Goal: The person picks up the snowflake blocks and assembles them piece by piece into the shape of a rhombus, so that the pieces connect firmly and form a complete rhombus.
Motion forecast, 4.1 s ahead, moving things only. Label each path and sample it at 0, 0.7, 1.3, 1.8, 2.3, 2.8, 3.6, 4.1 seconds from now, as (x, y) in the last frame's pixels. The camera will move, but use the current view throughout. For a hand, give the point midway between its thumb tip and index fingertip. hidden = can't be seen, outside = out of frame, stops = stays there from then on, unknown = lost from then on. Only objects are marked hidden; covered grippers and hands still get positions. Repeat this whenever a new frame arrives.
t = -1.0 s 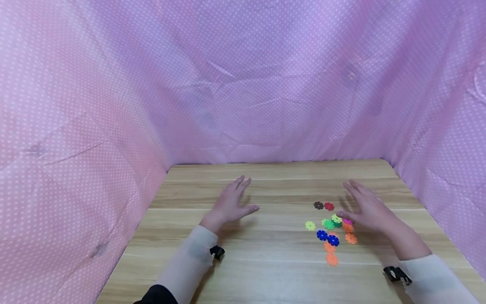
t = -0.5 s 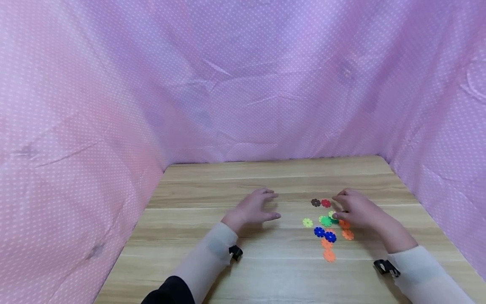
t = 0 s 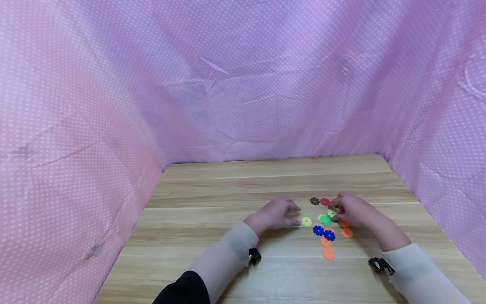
yellow snowflake block: (306, 221) (307, 221) (308, 221) (306, 221) (304, 222) (301, 219) (293, 196) (293, 197)
yellow snowflake block: (332, 213) (331, 213) (331, 211) (332, 210) (332, 211) (330, 210) (305, 195) (300, 197)
left hand: (300, 220) (307, 225) (310, 226) (308, 227) (305, 228) (300, 221) (291, 198) (290, 199)
right hand: (330, 215) (330, 218) (330, 217) (331, 215) (332, 216) (330, 213) (308, 196) (303, 197)

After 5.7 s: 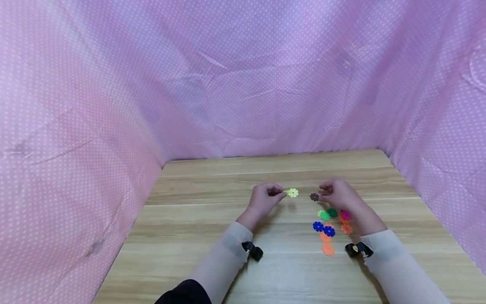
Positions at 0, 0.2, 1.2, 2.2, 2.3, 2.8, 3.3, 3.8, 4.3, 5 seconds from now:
red snowflake block: hidden (324, 197) (323, 194) (304, 188) (302, 189) (299, 191) (299, 193) (298, 193) stops
right hand: (319, 194) (321, 199) (322, 197) (306, 189) (304, 190) (299, 193) (298, 195) (298, 195) (315, 191) (314, 197)

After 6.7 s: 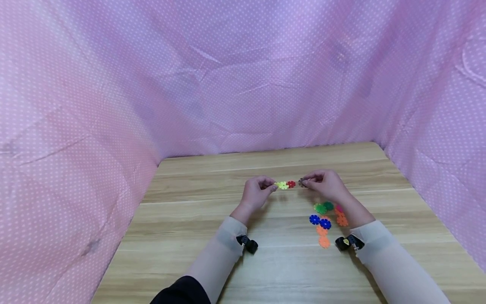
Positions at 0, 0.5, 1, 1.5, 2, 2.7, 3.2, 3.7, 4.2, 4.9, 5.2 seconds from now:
yellow snowflake block: (276, 184) (277, 185) (278, 185) (279, 188) (279, 189) (275, 215) (273, 211) stops
yellow snowflake block: (283, 185) (284, 186) (285, 187) (285, 189) (285, 189) (280, 209) (277, 204) (275, 203) stops
red snowflake block: (291, 184) (291, 185) (293, 185) (294, 187) (293, 188) (286, 201) (280, 198) (277, 196) stops
brown snowflake block: (301, 182) (300, 184) (299, 185) (300, 187) (298, 187) (291, 198) (286, 193) (283, 191) stops
light green snowflake block: (321, 209) (321, 209) (321, 209) (321, 209) (321, 209) (321, 209) (321, 209) (321, 209) (322, 205) (316, 199) (314, 198)
yellow snowflake block: (317, 206) (317, 206) (317, 206) (317, 206) (317, 206) (317, 206) (317, 206) (317, 206) (316, 202) (312, 196) (310, 195)
left hand: (276, 187) (276, 187) (277, 188) (278, 191) (278, 191) (287, 195) (282, 191) (279, 189) stops
right hand: (304, 183) (302, 184) (301, 185) (301, 187) (298, 186) (290, 196) (301, 194) (315, 202) (319, 204) (315, 198) (313, 194)

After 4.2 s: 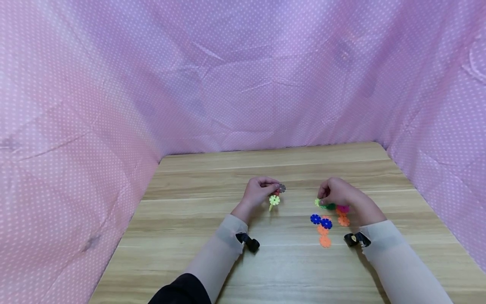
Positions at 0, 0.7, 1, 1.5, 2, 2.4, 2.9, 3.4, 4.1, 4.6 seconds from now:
yellow snowflake block: (270, 207) (271, 207) (272, 208) (274, 210) (276, 212) (277, 213) (279, 217) stops
yellow snowflake block: (274, 200) (274, 200) (275, 201) (277, 202) (279, 204) (280, 206) stops
red snowflake block: (277, 193) (276, 192) (277, 193) (280, 194) (282, 197) stops
brown snowflake block: (282, 188) (280, 187) (281, 188) (283, 189) (286, 192) stops
light green snowflake block: (323, 204) (317, 199) (316, 197) (303, 188) (295, 188) (293, 191) (292, 194) (292, 191) stops
yellow snowflake block: (317, 202) (313, 195) stops
left hand: (278, 186) (277, 185) (277, 186) (280, 187) (283, 189) stops
right hand: (320, 203) (316, 198) (314, 193) (304, 188) (296, 189) (294, 192) (293, 195) (305, 190) (310, 198) (310, 196)

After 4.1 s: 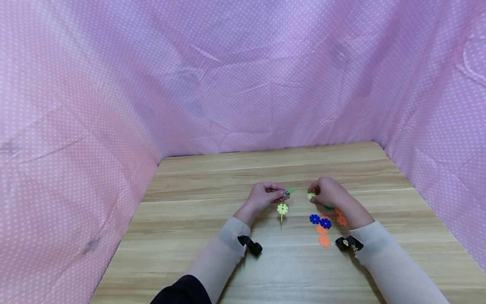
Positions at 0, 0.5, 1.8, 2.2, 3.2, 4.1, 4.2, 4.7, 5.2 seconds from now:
yellow snowflake block: (282, 218) (280, 216) (278, 219) (277, 220) (274, 213) (271, 208) (272, 208) (277, 213) (278, 216)
yellow snowflake block: (283, 209) (281, 208) (281, 211) (279, 211) (275, 204) (271, 199) (272, 199) (277, 205) (279, 208)
red snowflake block: (283, 201) (281, 200) (282, 202) (282, 204) (277, 197) (271, 191) (272, 192) (278, 198) (280, 200)
brown snowflake block: (286, 195) (285, 194) (287, 196) (287, 199) (280, 192) (274, 186) (275, 186) (281, 192) (284, 195)
light green snowflake block: (291, 191) (290, 190) (290, 193) (291, 195) (283, 187) (277, 181) (278, 181) (284, 187) (287, 190)
yellow snowflake block: (311, 196) (309, 195) (297, 191) (297, 194) (289, 184) (282, 177) (282, 177) (289, 184) (293, 187)
dark green snowflake block: (329, 207) (329, 207) (329, 207) (329, 207) (321, 201) (308, 194) (309, 194) (307, 186) (302, 184)
left hand: (284, 194) (283, 192) (285, 195) (285, 196) (278, 190) (273, 184) (273, 185) (279, 190) (282, 192)
right hand: (309, 198) (308, 195) (298, 190) (297, 193) (318, 202) (308, 196) (309, 197) (309, 187) (304, 184)

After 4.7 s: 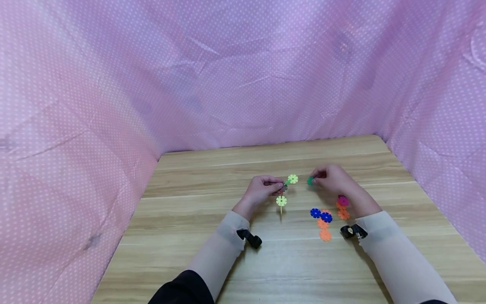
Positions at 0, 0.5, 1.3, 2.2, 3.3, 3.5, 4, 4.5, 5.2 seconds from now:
yellow snowflake block: (281, 209) (282, 212) (278, 214) (282, 229) (291, 225) (293, 224) (293, 223) (287, 225) (288, 231)
yellow snowflake block: (281, 201) (283, 204) (280, 206) (282, 219) (288, 217) (289, 216) (289, 215) (284, 216) (286, 222)
red snowflake block: (281, 193) (283, 196) (282, 198) (281, 211) (285, 209) (285, 209) (285, 208) (282, 208) (284, 214)
brown snowflake block: (284, 187) (287, 191) (286, 193) (282, 203) (282, 202) (283, 202) (282, 201) (279, 201) (282, 206)
light green snowflake block: (287, 182) (291, 186) (290, 188) (286, 198) (285, 194) (285, 194) (284, 193) (283, 193) (287, 199)
yellow snowflake block: (292, 179) (297, 182) (296, 185) (292, 194) (289, 188) (289, 188) (287, 187) (286, 187) (292, 195)
dark green snowflake block: (311, 181) (305, 179) (301, 182) (295, 188) (290, 182) (289, 181) (288, 181) (288, 181) (294, 187)
pink snowflake block: (343, 201) (343, 201) hidden hidden (342, 200) (335, 193) (331, 190) (323, 186) (306, 178)
brown snowflake block: (341, 197) hidden hidden hidden (341, 195) (339, 195) (333, 192) (328, 190) (328, 190)
left hand: (282, 186) (285, 188) (285, 190) (289, 191) (286, 187) (285, 186) (285, 185) (284, 185) (290, 192)
right hand: (312, 182) (307, 179) (301, 181) (295, 188) (341, 195) (334, 190) (335, 192) (327, 187) (308, 179)

